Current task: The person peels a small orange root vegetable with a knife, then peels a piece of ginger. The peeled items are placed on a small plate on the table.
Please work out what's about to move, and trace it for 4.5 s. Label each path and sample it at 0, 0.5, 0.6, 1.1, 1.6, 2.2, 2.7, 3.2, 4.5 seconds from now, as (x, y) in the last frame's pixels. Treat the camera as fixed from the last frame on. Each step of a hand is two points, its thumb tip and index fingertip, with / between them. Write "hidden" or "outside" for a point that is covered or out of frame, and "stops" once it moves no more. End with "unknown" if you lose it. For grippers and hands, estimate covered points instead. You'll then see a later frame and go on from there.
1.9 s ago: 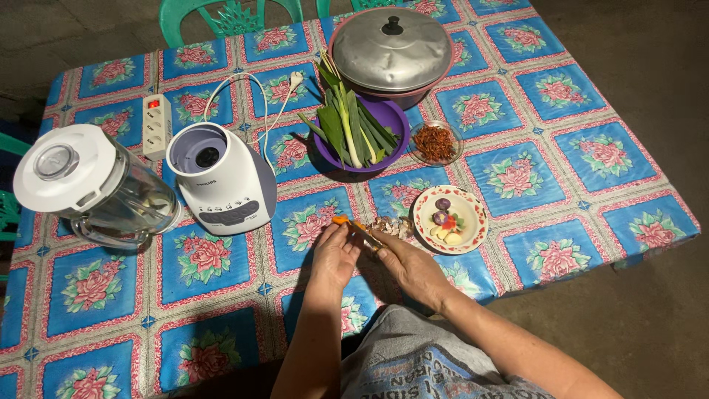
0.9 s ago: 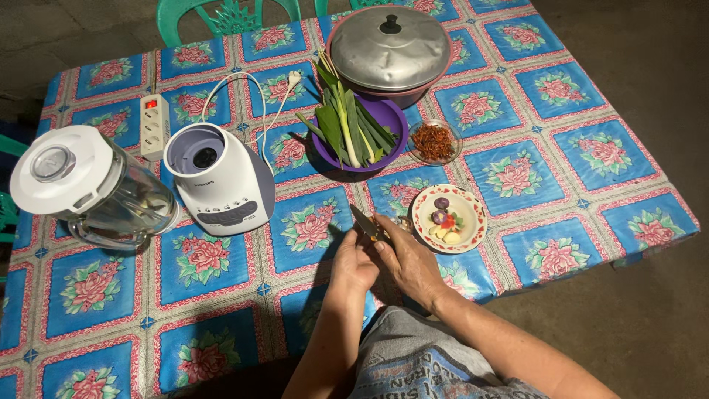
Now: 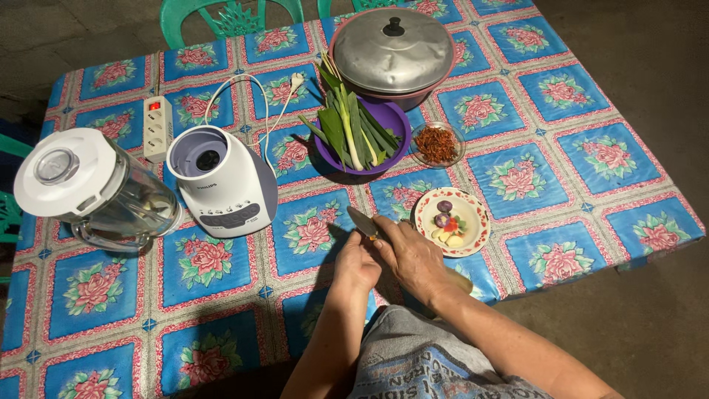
kitchen knife: (370, 229) (378, 231) (375, 238) (369, 237) (368, 229) (384, 226) (369, 238) (378, 229) (396, 238)
small orange turmeric root: hidden (355, 221) (351, 215) (366, 215) (370, 215) (365, 221) (364, 212) (363, 226) (354, 235)
left hand: (356, 229)/(368, 225) (346, 220)/(354, 221) (343, 217)/(350, 217) (352, 217)/(361, 214) (359, 221)/(369, 218) (350, 220)/(362, 221) (349, 215)/(356, 206) (350, 226)/(357, 218) (351, 233)/(352, 229)
right hand: (378, 244)/(378, 221) (390, 236)/(380, 224) (387, 253)/(380, 233) (379, 253)/(373, 224) (376, 244)/(375, 211) (390, 237)/(389, 213) (378, 254)/(375, 228) (387, 242)/(381, 218) (402, 255)/(402, 256)

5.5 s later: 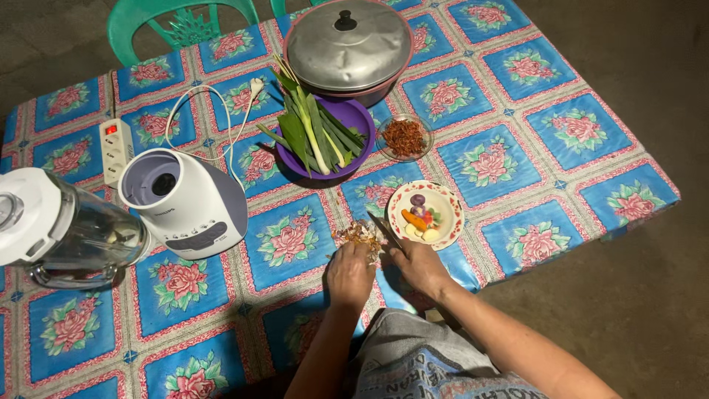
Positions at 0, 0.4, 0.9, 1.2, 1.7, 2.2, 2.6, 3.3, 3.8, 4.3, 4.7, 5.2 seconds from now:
kitchen knife: (389, 234) (385, 237) (399, 230) (377, 245) (374, 241) (383, 227) (376, 240) (374, 236) (393, 223) (383, 223) stops
piece of ginger: hidden (375, 252) (372, 240) (363, 237) (364, 242) (377, 241) (366, 240) (371, 244) (374, 241) (379, 241) (385, 244) (385, 241)
left hand: (370, 266)/(365, 251) (378, 256)/(374, 245) (366, 242)/(368, 233) (359, 235)/(364, 230) (365, 237)/(369, 233) (374, 244)/(378, 238) (365, 239)/(371, 234) (371, 242)/(377, 241) (367, 240)/(375, 238) (383, 245)/(379, 233) (385, 248)/(387, 238) (378, 245)/(382, 240)
right hand: (392, 251)/(395, 248) (390, 255)/(384, 240) (399, 240)/(395, 241) (386, 259)/(384, 237) (384, 253)/(380, 229) (389, 233)/(388, 218) (385, 252)/(381, 232) (380, 246)/(379, 229) (399, 236)/(397, 235) (388, 232)/(388, 241) (390, 228)/(394, 223) (388, 231)/(394, 233)

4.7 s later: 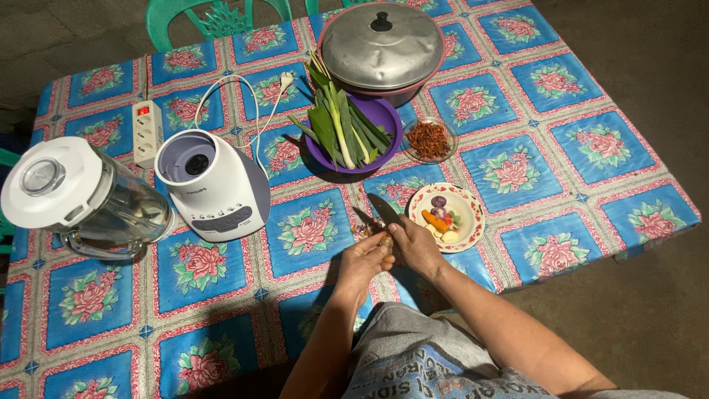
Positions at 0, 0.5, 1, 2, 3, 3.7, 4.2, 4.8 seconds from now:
left hand: (385, 245)/(387, 236) (379, 243)/(383, 238) (376, 244)/(387, 243) (389, 244)/(394, 249) (384, 243)/(391, 245) (381, 245)/(389, 251) (383, 243)/(386, 236) (385, 248)/(381, 240)
right hand: (391, 226)/(395, 221) (389, 229)/(395, 231) (388, 227)/(391, 227) (385, 233)/(397, 237) (394, 230)/(394, 243) (390, 231)/(393, 228) (382, 232)/(398, 240) (386, 230)/(393, 240)

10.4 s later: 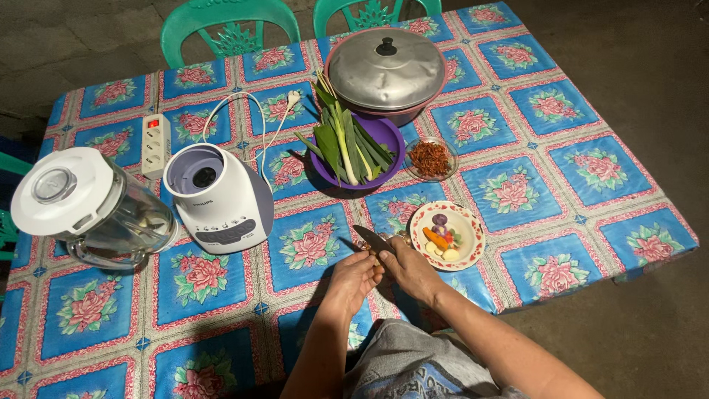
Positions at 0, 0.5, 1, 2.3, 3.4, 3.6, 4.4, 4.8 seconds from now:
piece of ginger: (376, 258) (379, 257) (377, 255) (370, 247) (361, 241) (359, 237) (373, 258) (353, 240)
left hand: (374, 257)/(376, 254) (379, 258)/(384, 252) (379, 256)/(380, 249) (366, 249)/(369, 236) (362, 242)/(360, 236) (357, 239)/(357, 230) (376, 253)/(375, 252) (348, 243)/(348, 228)
right hand: (382, 253)/(386, 248) (384, 252)/(389, 250) (380, 247)/(388, 254) (387, 251)/(387, 242) (396, 265)/(379, 232) (396, 269)/(381, 235) (399, 263)/(381, 225) (393, 274)/(378, 238)

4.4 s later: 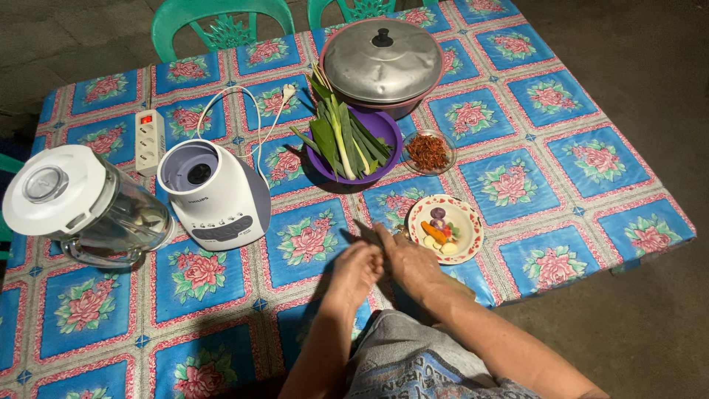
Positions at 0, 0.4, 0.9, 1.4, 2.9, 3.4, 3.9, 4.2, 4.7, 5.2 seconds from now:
piece of ginger: (372, 254) (352, 236) (353, 235) (359, 240) (366, 247) (359, 240) (371, 249) (364, 246) (358, 237) (357, 239)
left hand: (375, 249)/(374, 248) (346, 239)/(346, 224) (351, 238)/(348, 225) (358, 241)/(360, 234) (364, 249)/(365, 235) (360, 242)/(364, 238) (372, 252)/(371, 244) (364, 248)/(364, 234) (360, 241)/(362, 229) (356, 244)/(360, 233)

